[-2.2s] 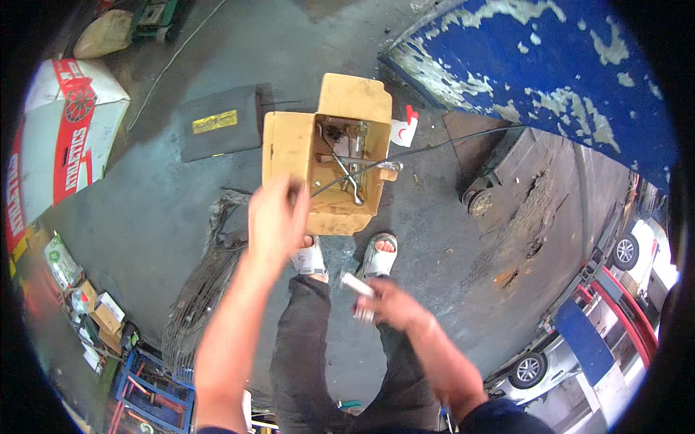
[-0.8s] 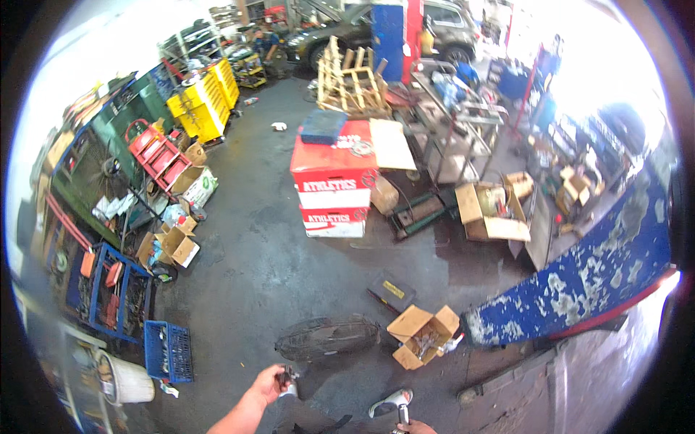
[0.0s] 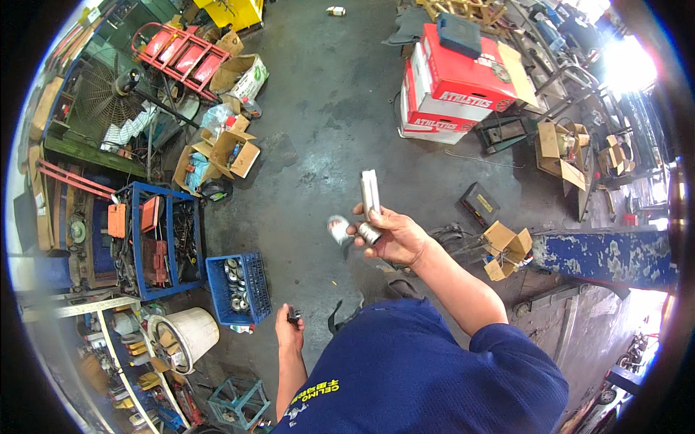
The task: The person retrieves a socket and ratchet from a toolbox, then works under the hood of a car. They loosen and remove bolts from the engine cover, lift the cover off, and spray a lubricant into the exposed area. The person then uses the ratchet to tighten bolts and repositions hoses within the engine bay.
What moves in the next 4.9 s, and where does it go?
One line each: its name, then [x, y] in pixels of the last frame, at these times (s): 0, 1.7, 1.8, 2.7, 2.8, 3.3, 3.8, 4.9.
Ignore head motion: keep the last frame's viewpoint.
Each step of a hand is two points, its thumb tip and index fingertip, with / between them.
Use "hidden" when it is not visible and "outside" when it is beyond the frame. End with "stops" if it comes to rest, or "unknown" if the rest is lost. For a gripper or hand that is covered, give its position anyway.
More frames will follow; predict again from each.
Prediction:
long silver socket: [370, 195] outside outside outside outside outside outside outside
small black socket tool: [293, 316] outside outside outside outside [259, 5] outside outside
yellow tool cabinet drawer: hidden [258, 4] [258, 4] [258, 4] [258, 4] [258, 3] outside outside
left hand: [283, 305]/[289, 309] outside outside outside outside [254, 6]/[255, 6] outside outside
right hand: [375, 214]/[359, 212] outside outside outside outside outside outside outside

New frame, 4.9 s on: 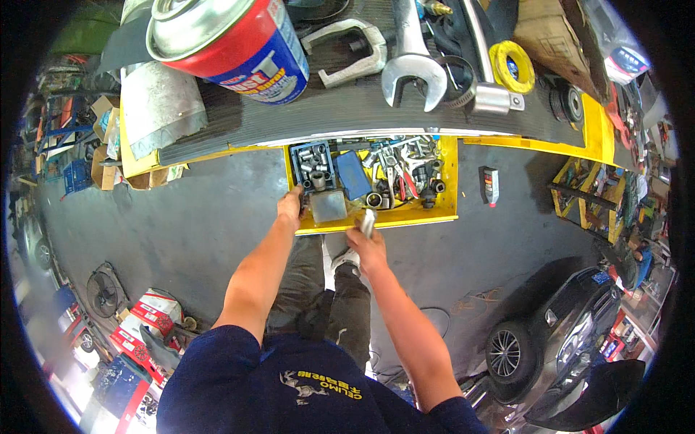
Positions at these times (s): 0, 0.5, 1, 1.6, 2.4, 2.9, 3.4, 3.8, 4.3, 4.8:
long silver socket: [367, 224] [417, 321] [409, 316] [426, 391] outside outside outside outside outside outside
yellow tool cabinet drawer: [372, 184] [372, 184] [382, 172] hidden hidden hidden hidden hidden hidden hidden
left hand: [301, 186]/[303, 192] [318, 202]/[313, 208] [371, 235]/[363, 228] [417, 397]/[418, 391] outside outside outside outside outside outside
right hand: [349, 230]/[351, 226] [401, 318]/[402, 318] [393, 318]/[391, 316] [411, 396]/[412, 383] outside outside outside outside outside outside

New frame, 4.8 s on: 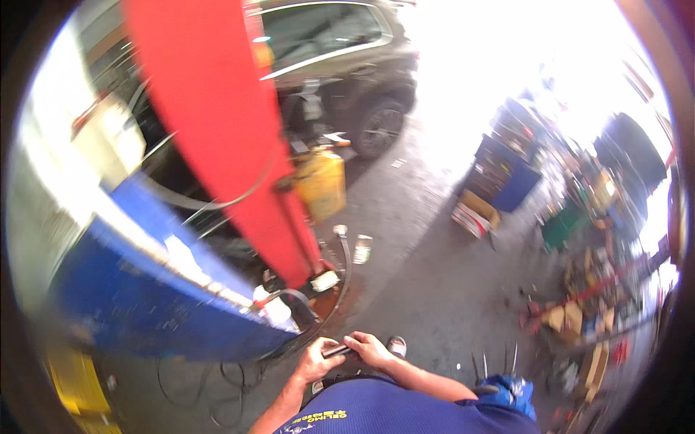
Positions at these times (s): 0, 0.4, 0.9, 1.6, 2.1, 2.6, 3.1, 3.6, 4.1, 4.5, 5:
long silver socket: [337, 350] [440, 255] [447, 166] [438, 111] [447, 81] [438, 67] [423, 56] [400, 49] [374, 42] [352, 38] [332, 40]
left hand: [346, 357]/[338, 343] [445, 255]/[444, 257] [444, 157]/[451, 170] [444, 113]/[439, 115] [450, 81]/[446, 83] [442, 66]/[439, 69] [425, 56]/[423, 58] [402, 48]/[400, 50] [376, 41]/[374, 43] [355, 38]/[352, 39] [334, 39]/[332, 40]
right hand: [346, 338]/[348, 347] [449, 264]/[437, 271] [490, 238]/[482, 247] [457, 124]/[456, 129] [469, 108]/[468, 111] [454, 80]/[454, 84] [455, 96]/[457, 96] [424, 77]/[424, 79] [397, 61]/[397, 63] [385, 61]/[386, 63] [342, 39]/[343, 40]

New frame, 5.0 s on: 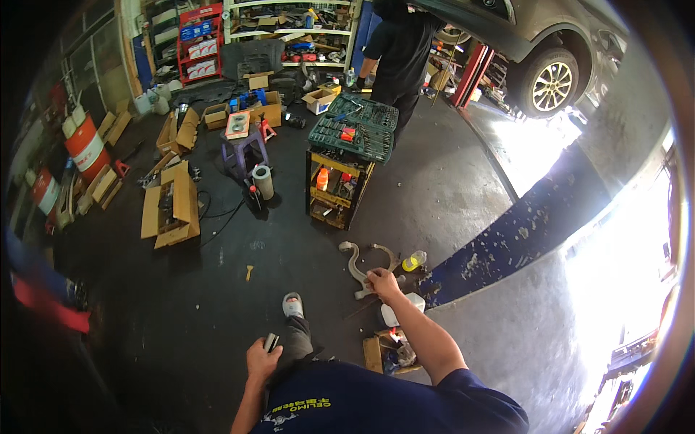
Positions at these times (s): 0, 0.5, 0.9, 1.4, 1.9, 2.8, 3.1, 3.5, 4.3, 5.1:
long silver socket: [270, 343] [245, 212] [232, 225] [228, 205] [240, 175] [323, 189] [361, 259] [376, 388] outside outside
ratchet wrench with black grip: hidden [375, 113] [375, 113] [375, 117] [377, 114] [363, 193] [347, 268] [351, 413] outside outside
left hand: [280, 347]/[270, 343] [253, 216]/[245, 215] [239, 227]/[229, 229] [235, 205]/[226, 209] [248, 177]/[237, 180] [317, 196]/[330, 192] [343, 278]/[352, 268] [389, 388]/[378, 396] outside outside
right hand: [369, 274]/[368, 278] [368, 167]/[370, 173] [371, 130]/[376, 133] [372, 132]/[375, 136] [374, 124]/[377, 131] [340, 214]/[329, 204] [340, 278]/[335, 276] [350, 398]/[339, 399] outside outside

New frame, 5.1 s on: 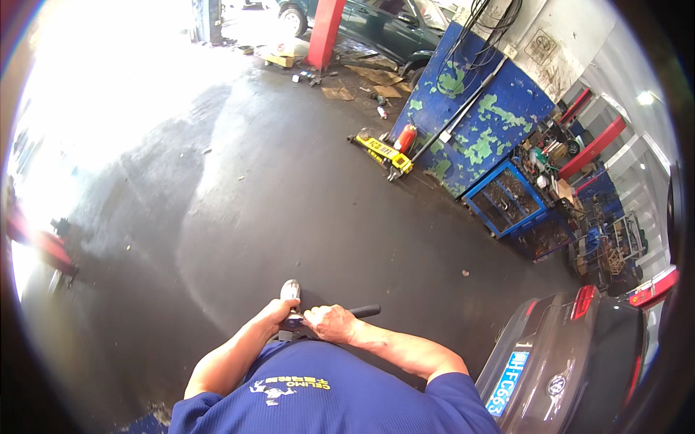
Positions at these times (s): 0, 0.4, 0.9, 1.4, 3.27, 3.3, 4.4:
long silver socket: [292, 307] [315, 176] [336, 92] [358, 61] [463, 50] [464, 50] [450, 59]
ratchet wrench with black grip: [333, 316] [333, 189] [347, 101] [364, 69] [464, 56] [465, 55] [456, 60]
left hand: [298, 300]/[300, 307] [318, 171]/[322, 179] [337, 88]/[341, 95] [361, 58]/[360, 65] [463, 48]/[464, 52] [464, 48]/[464, 52] [452, 57]/[448, 57]
right hand: [305, 326]/[314, 319] [328, 187]/[334, 184] [343, 97]/[349, 104] [362, 66]/[365, 72] [466, 59]/[468, 62] [467, 59]/[469, 62] [460, 60]/[463, 63]

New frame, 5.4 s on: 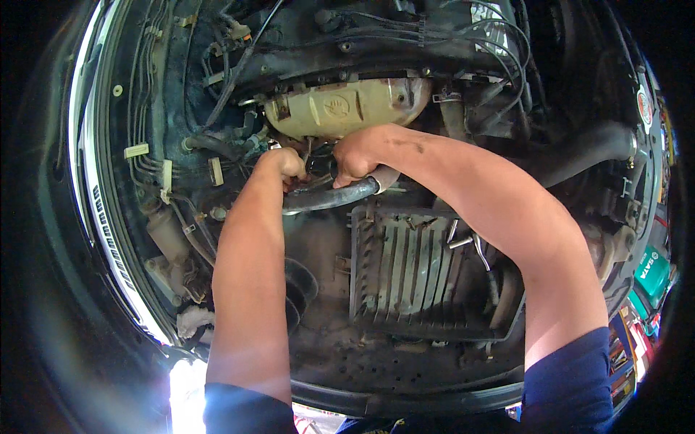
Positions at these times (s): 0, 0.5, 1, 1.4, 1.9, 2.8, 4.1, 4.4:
ratchet wrench with black grip: [324, 179] [321, 182] [325, 158] [324, 158] [324, 159] [319, 165] [312, 146] [321, 147]
left hand: [308, 181]/[299, 179] [308, 183]/[300, 180] [307, 177]/[294, 171] [304, 178]/[295, 174] [305, 178]/[296, 174] [309, 174]/[302, 161] [312, 164]/[303, 158] [310, 156]/[307, 152]
right hand: [336, 192]/[352, 181] [343, 194]/[350, 184] [340, 193]/[356, 181] [340, 198]/[355, 185] [337, 198]/[353, 185] [332, 192]/[343, 177] [330, 160]/[331, 156] [335, 169]/[321, 156]

